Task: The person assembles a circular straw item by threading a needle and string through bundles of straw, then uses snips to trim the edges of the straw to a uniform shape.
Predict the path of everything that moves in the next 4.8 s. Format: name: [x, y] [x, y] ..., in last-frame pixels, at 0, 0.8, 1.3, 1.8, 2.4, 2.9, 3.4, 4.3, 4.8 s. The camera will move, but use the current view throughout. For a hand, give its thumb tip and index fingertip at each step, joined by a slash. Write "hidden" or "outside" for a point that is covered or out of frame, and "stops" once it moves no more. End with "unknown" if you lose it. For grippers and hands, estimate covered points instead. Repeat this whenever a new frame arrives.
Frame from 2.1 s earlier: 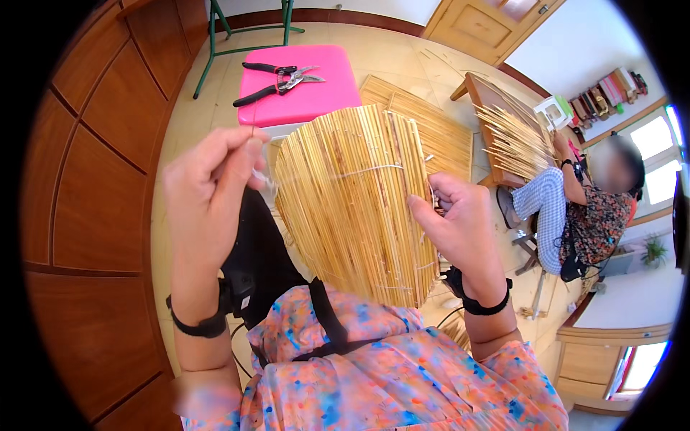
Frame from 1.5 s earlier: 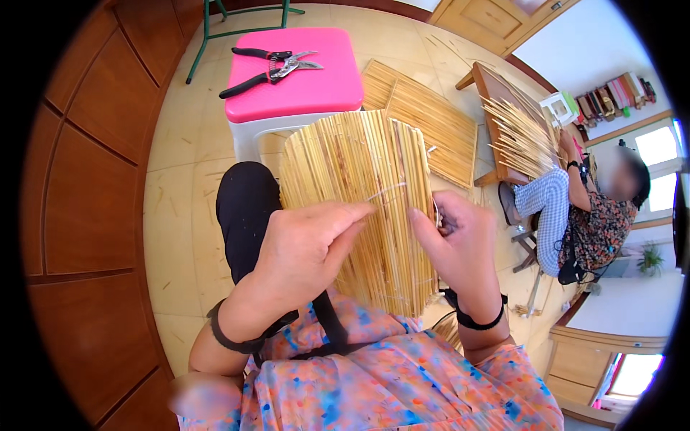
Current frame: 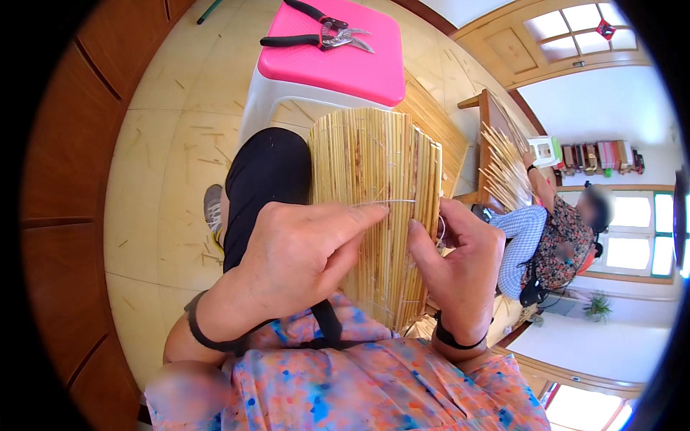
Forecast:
round stitched straw mat: [375, 210] [377, 234] [365, 273] [376, 307] [375, 315] [374, 310] [371, 286] [380, 293] [377, 291]
needle with white string: [390, 210] [406, 263] [397, 312] [417, 354] [414, 366] [409, 359] [418, 354] [436, 346] [430, 340]
left hand: [350, 230]/[381, 204] [350, 287]/[381, 262] [343, 332]/[376, 311] [355, 372]/[392, 356] [349, 384]/[388, 367] [343, 378]/[377, 362] unknown
right hand: [416, 225]/[427, 206] [425, 257]/[435, 243] [419, 301]/[429, 280] [430, 335]/[443, 311] [431, 345]/[445, 321] [432, 341]/[444, 316] [431, 317]/[442, 291] [442, 323]/[454, 296] [436, 320]/[448, 297]

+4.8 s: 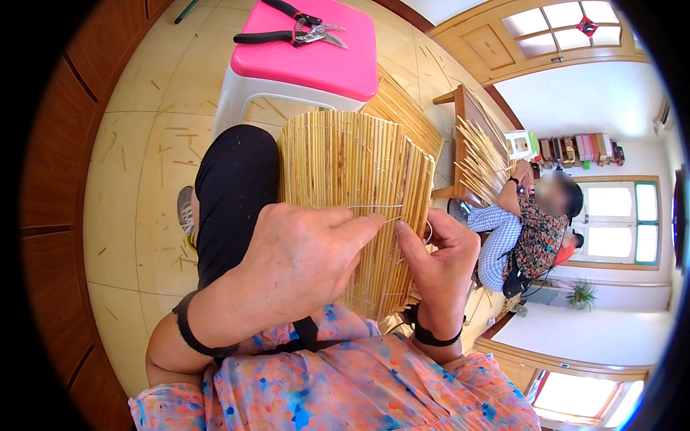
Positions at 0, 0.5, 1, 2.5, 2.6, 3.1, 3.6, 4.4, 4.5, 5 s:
round stitched straw mat: [359, 207] [360, 209] [365, 208] [305, 232] [305, 230] [301, 230] [299, 232] [305, 228] [305, 228] [298, 230]
left hand: [348, 243]/[374, 220] [347, 248]/[374, 224] [355, 245]/[380, 223] [237, 279]/[253, 268] [240, 279]/[257, 268] [233, 281]/[253, 265] [245, 280]/[259, 261] [256, 271]/[272, 255] [259, 273]/[273, 255] [249, 271]/[254, 256]
right hand: [401, 226]/[408, 211] [403, 228]/[410, 213] [407, 230]/[413, 212] [329, 250]/[313, 254] [329, 241]/[314, 247] [318, 254]/[307, 254] [315, 255]/[305, 257] [324, 246]/[311, 245] [324, 248]/[311, 247] [317, 250]/[307, 250]

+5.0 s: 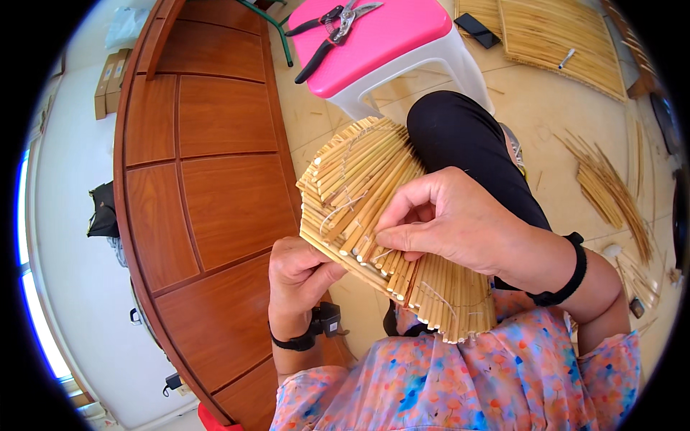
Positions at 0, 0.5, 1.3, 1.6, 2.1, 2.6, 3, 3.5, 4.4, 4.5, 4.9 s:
round stitched straw mat: [383, 218] [384, 216] [382, 219] [379, 218] [381, 216] [400, 199] [421, 195] [402, 224] [406, 212] [410, 211] [423, 198]
needle with white string: hidden hidden hidden hidden hidden [438, 193] [421, 202] [401, 212] [403, 198] [394, 201] [350, 216]
left hand: [349, 259]/[351, 247] [354, 255]/[353, 244] [358, 261]/[357, 236] [352, 261]/[349, 236] [354, 260]/[349, 236] [384, 215]/[395, 204] [411, 197]/[395, 195] [384, 227]/[363, 225] [381, 219]/[359, 218] [388, 214]/[366, 213] [339, 239]/[319, 238]
right hand: [381, 239]/[382, 238] [385, 239]/[387, 233] [383, 243]/[386, 242] [377, 244]/[378, 242] [392, 246]/[387, 236] [446, 271]/[450, 240] [438, 225]/[438, 181] [418, 226]/[413, 200] [428, 211]/[423, 187] [431, 210]/[426, 186] [453, 188]/[455, 164]

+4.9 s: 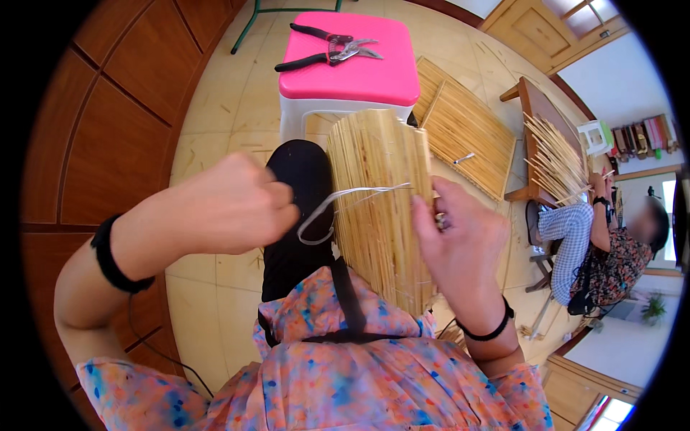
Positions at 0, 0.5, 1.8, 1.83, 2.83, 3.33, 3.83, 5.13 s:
round stitched straw mat: [383, 210] [378, 219] [314, 212] [314, 212] [375, 208] [381, 212] [362, 208] [379, 96]
needle with white string: [299, 207] hidden hidden hidden [384, 193] hidden hidden hidden
left hand: [272, 228]/[258, 218] [353, 220]/[365, 205] [252, 233]/[257, 216] [252, 234]/[256, 216] [341, 197]/[356, 186] [368, 181]/[361, 176] [342, 190]/[327, 177] [311, 179]/[328, 156]
right hand: [411, 209]/[422, 193] [398, 224]/[410, 196] [334, 280]/[323, 244] [334, 280]/[323, 245] [394, 273]/[401, 204] [391, 202]/[412, 188] [386, 189]/[397, 184] [405, 231]/[400, 216]

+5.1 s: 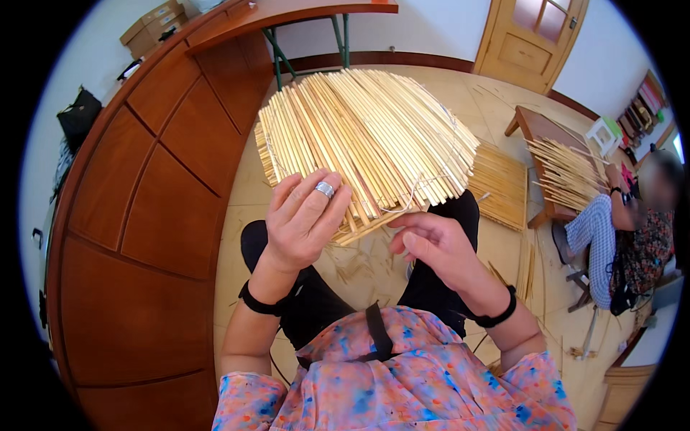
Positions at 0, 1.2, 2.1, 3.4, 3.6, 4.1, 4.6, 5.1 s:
left hand: [336, 206]/[343, 189] [342, 167]/[345, 164] [351, 175]/[354, 173] [345, 178]/[356, 178] [347, 181]/[358, 180] [359, 184]/[358, 180] [360, 190]/[357, 186] [358, 185]/[353, 177]
right hand: [406, 236]/[402, 229] [378, 177]/[370, 186] [377, 194]/[375, 199] [375, 191]/[371, 195] [372, 190]/[370, 196] [367, 192]/[364, 200] [368, 194]/[364, 210] [375, 194]/[371, 201]

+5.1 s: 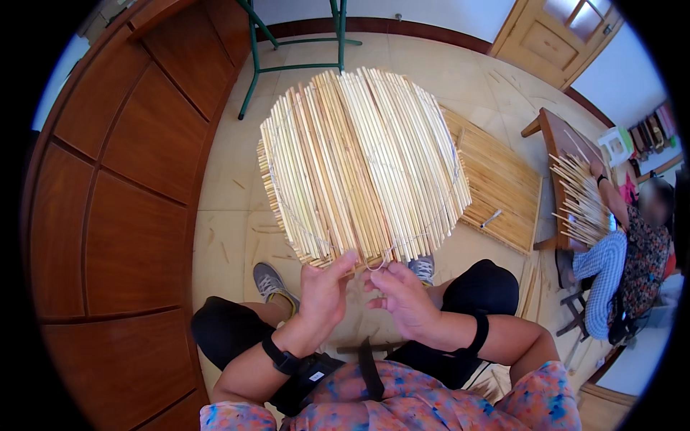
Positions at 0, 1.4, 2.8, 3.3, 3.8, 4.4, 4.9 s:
round stitched straw mat: [363, 169] [398, 124] [375, 195] [376, 204] [358, 197] [367, 227] [370, 275]
left hand: [350, 254]/[342, 232] [212, 210]/[247, 165] [297, 235]/[302, 201] [288, 239]/[294, 204] [284, 238]/[286, 202] [288, 240]/[257, 166] [341, 242]/[340, 220]
right hand: [374, 272]/[367, 271] [470, 214]/[457, 192] [418, 178]/[498, 113] [419, 181]/[501, 97] [402, 175]/[462, 104] [429, 206]/[442, 170] [379, 246]/[386, 217]

